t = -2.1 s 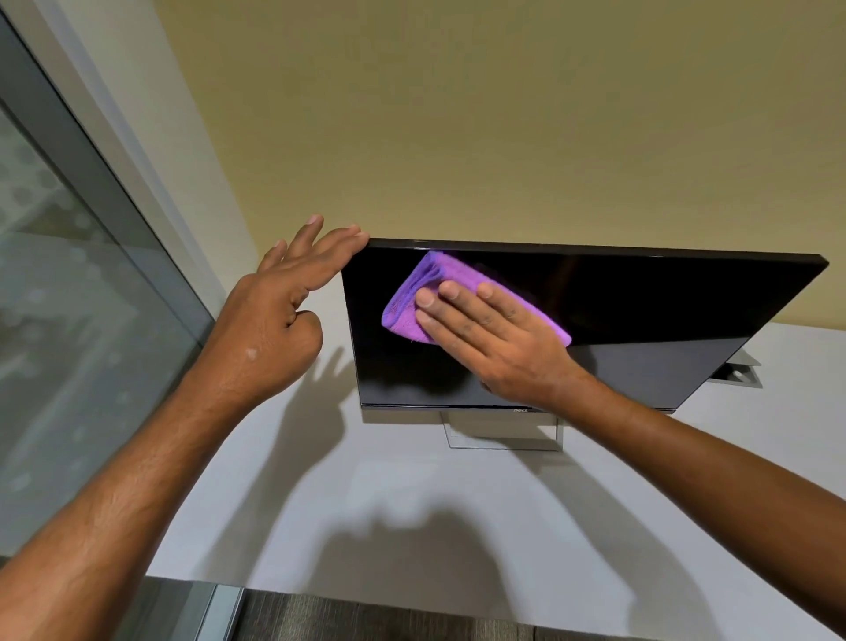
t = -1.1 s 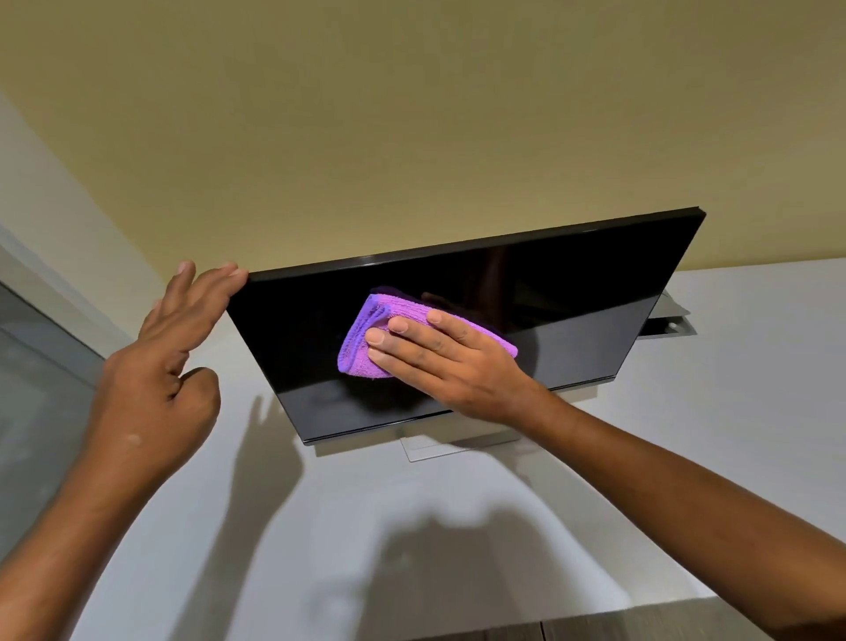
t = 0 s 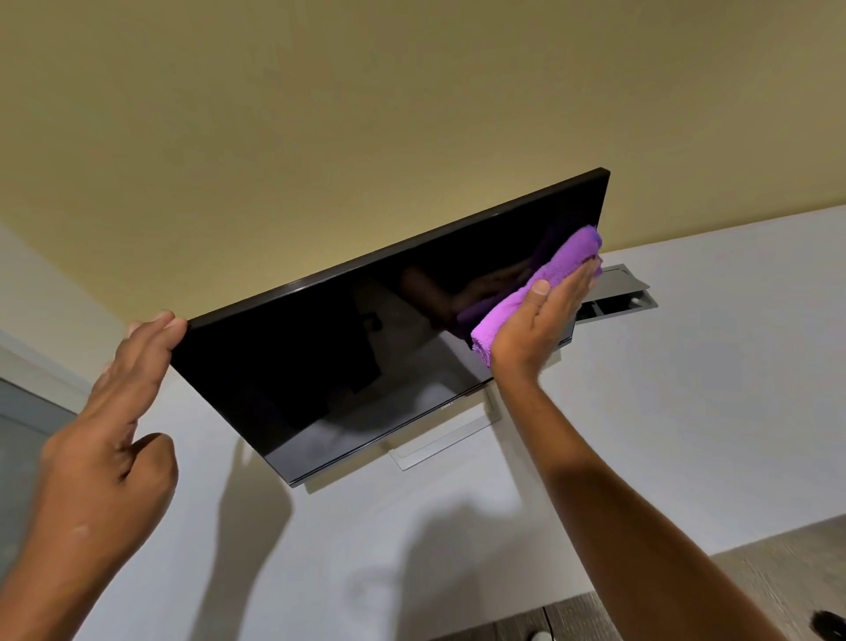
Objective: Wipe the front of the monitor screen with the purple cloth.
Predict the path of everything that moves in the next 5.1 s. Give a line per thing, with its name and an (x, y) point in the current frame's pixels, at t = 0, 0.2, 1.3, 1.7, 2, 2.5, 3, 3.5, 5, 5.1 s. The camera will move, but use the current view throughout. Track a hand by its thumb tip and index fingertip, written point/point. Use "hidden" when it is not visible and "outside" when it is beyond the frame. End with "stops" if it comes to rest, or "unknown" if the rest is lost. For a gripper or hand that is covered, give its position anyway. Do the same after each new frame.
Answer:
black Dell monitor: (410, 337) (413, 339) (412, 339) (416, 342) (418, 345) (416, 345) (405, 343) (408, 336) (433, 320) (433, 319)
purple cloth: (533, 293) (525, 339) (465, 359) (394, 425) (327, 480) (319, 588) (409, 483) (394, 511) (486, 432) (486, 432)
left hand: (136, 459)/(177, 334) (141, 458)/(182, 340) (144, 482)/(181, 349) (150, 491)/(184, 356) (147, 482)/(181, 348) (148, 478)/(180, 346) (151, 473)/(174, 344) (153, 459)/(163, 343) (459, 296)/(418, 243) (457, 295)/(417, 242)
right hand: (547, 285)/(585, 270) (541, 329)/(568, 326) (469, 350)/(508, 339) (390, 423)/(430, 409) (330, 462)/(370, 445) (332, 563)/(335, 554) (409, 472)/(414, 454) (397, 487)/(405, 501) (481, 395)/(470, 383) (483, 396)/(471, 384)

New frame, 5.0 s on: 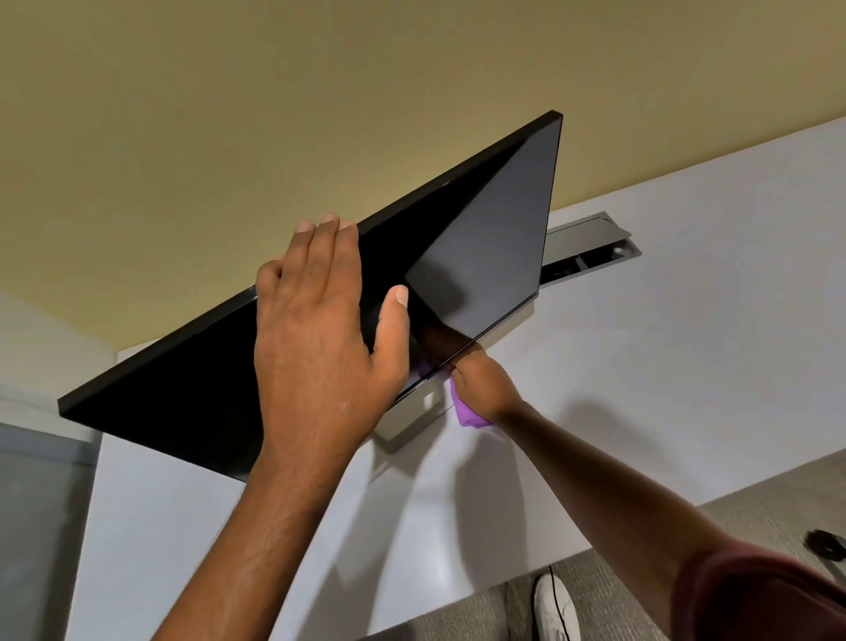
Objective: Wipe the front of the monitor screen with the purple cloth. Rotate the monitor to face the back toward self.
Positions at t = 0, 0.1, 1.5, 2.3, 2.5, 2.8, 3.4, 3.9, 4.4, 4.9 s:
black Dell monitor: (364, 317) (363, 315) (363, 329) (372, 321) (371, 315) (377, 310) (390, 323) (372, 333) (354, 346) (316, 355)
purple cloth: (464, 407) (463, 408) (381, 511) (460, 495) (473, 498) (483, 500) stops
left hand: (386, 288)/(338, 231) (384, 287)/(336, 229) (376, 284)/(339, 227) (374, 295)/(337, 228) (372, 297)/(337, 229) (368, 295)/(333, 221) (265, 322)/(275, 286) (128, 361)/(131, 356) (120, 369)/(129, 369) (110, 423)/(124, 425)
right hand: (458, 370)/(447, 358) (460, 370)/(448, 359) (355, 503)/(342, 449) (461, 526)/(446, 484) (465, 504)/(448, 450) (482, 404)/(466, 357) (438, 197)/(426, 177) (423, 185)/(430, 201) (434, 186)/(430, 203) (412, 190)/(391, 204)

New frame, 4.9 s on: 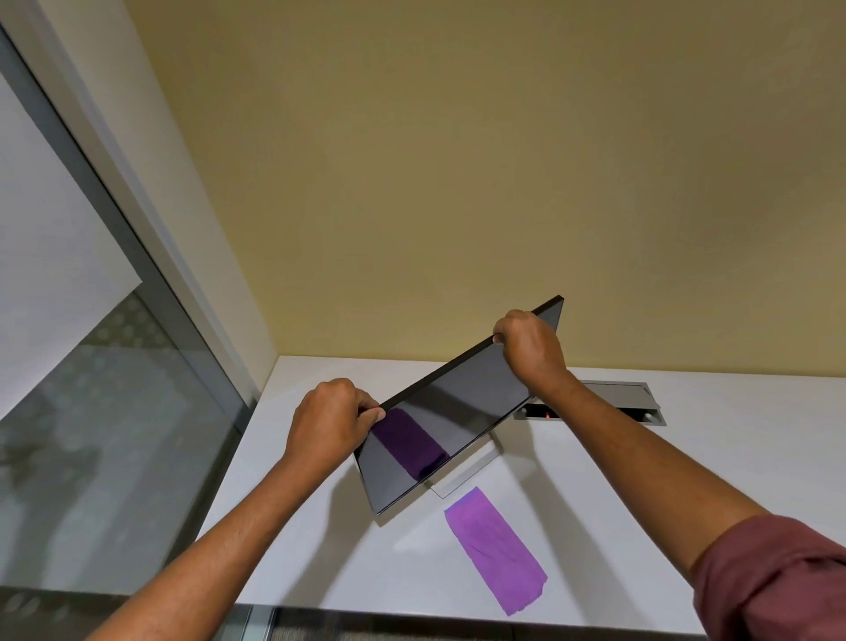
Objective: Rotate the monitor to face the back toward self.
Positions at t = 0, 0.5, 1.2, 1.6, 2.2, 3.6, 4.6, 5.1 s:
black Dell monitor: (453, 410) (444, 410) (438, 415) (435, 419) (434, 413) (429, 403) (424, 403) (422, 397)
left hand: (377, 406)/(378, 409) (383, 419)/(374, 429) (393, 446)/(385, 452) (405, 460)/(385, 470) (437, 470)/(412, 485) (386, 396)/(391, 390) (351, 296)/(377, 275) (343, 295)/(368, 278)
right hand: (521, 345)/(508, 347) (510, 344)/(499, 352) (502, 347)/(484, 352) (474, 338)/(448, 326) (439, 335)/(423, 323) (442, 381)/(437, 352) (475, 488)/(489, 411) (486, 479)/(502, 400)

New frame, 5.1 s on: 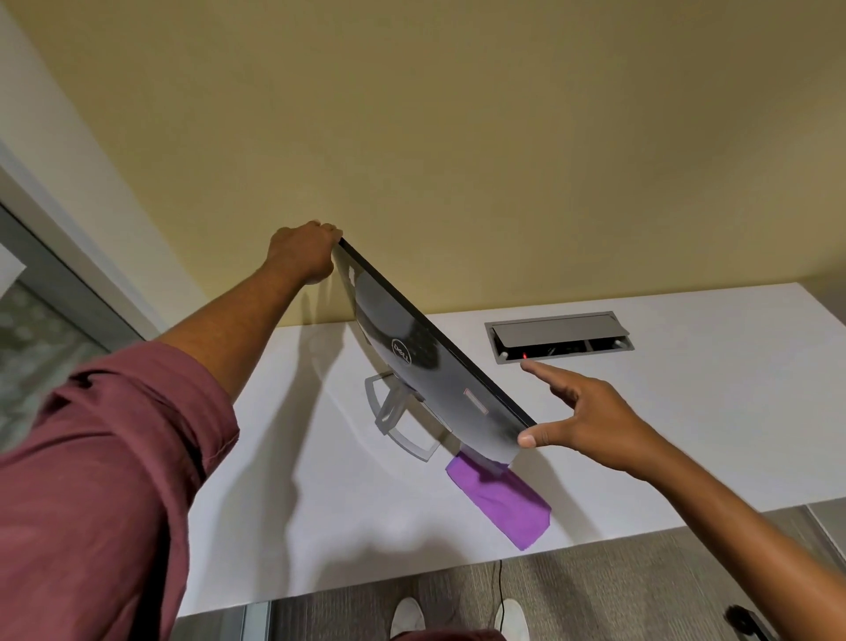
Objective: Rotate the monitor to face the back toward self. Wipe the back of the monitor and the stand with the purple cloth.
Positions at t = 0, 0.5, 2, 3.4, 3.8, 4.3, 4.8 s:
black Dell monitor: (426, 363) (429, 357) (431, 340) (429, 331) (428, 330) stops
purple cloth: (501, 500) (501, 500) (501, 500) (503, 492) (491, 485) (497, 473) (511, 379)
left hand: (308, 256)/(333, 232) (288, 269)/(307, 248) (253, 356)/(267, 339) (261, 396)/(277, 342) (257, 404)/(276, 342) (256, 403)/(278, 342) (282, 376)/(293, 338)
right hand: (519, 444)/(520, 357) (551, 404)/(555, 333) (547, 288)/(554, 273) (480, 507)/(475, 451) (490, 515)/(469, 488) (504, 465)/(489, 443) (515, 376)/(518, 337)

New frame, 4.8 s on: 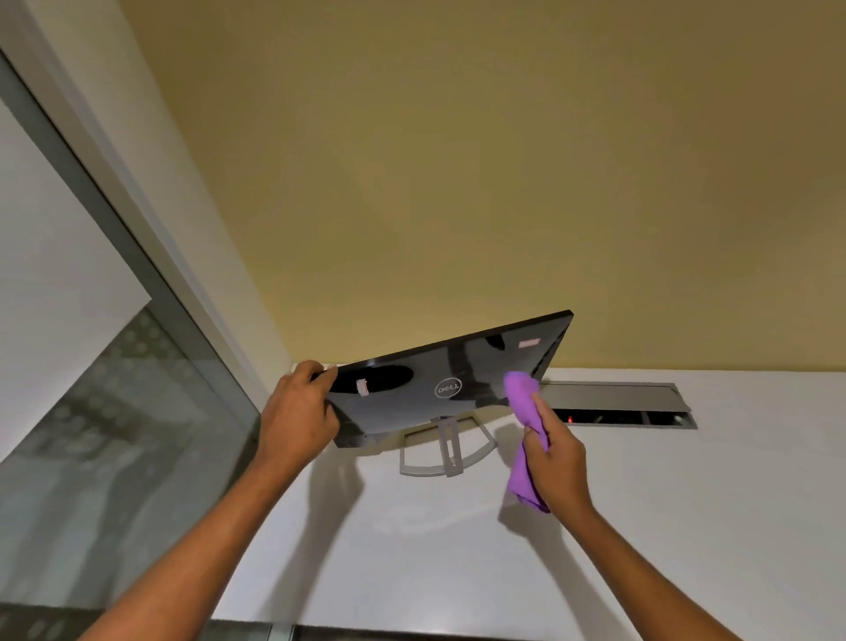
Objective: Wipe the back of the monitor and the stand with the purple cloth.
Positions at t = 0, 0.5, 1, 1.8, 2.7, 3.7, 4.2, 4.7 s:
black Dell monitor: (443, 383) (435, 382) (447, 377) (452, 375) (453, 372) stops
purple cloth: (527, 439) (442, 355) (528, 330) (505, 333) (552, 312) (544, 351) (522, 395) hidden
left hand: (314, 406)/(329, 374) (396, 392)/(405, 349) (390, 399)/(405, 349) (385, 401)/(408, 349) (390, 400)/(410, 348) (395, 403)/(413, 349) stops
right hand: (533, 437)/(539, 398) (474, 401)/(442, 342) (541, 382)/(518, 320) (503, 382)/(493, 333) (524, 353)/(561, 325) (548, 348)/(558, 353) (528, 387)/(519, 388) unknown

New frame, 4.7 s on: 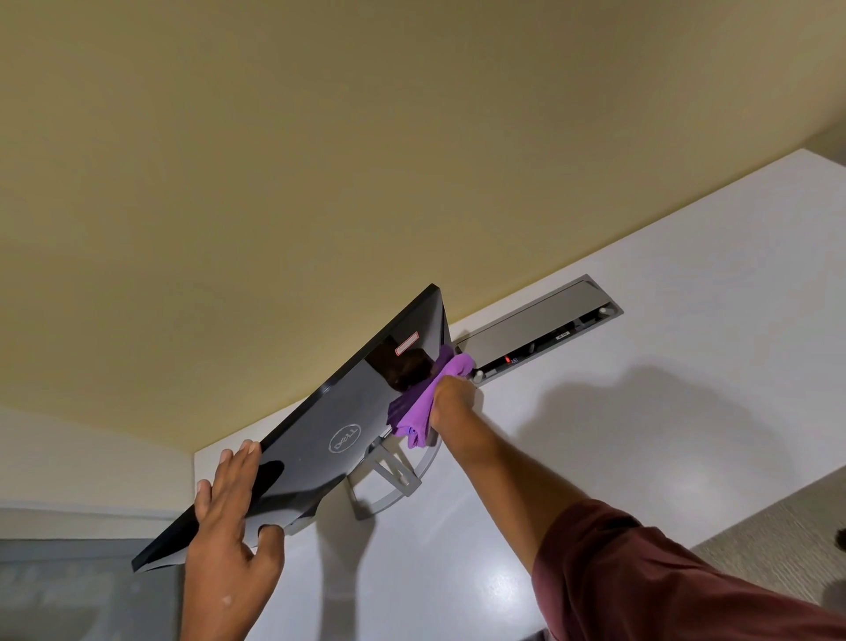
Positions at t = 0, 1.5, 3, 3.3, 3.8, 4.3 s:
purple cloth: hidden (412, 354) (330, 431) (356, 418) (385, 426) (366, 449)

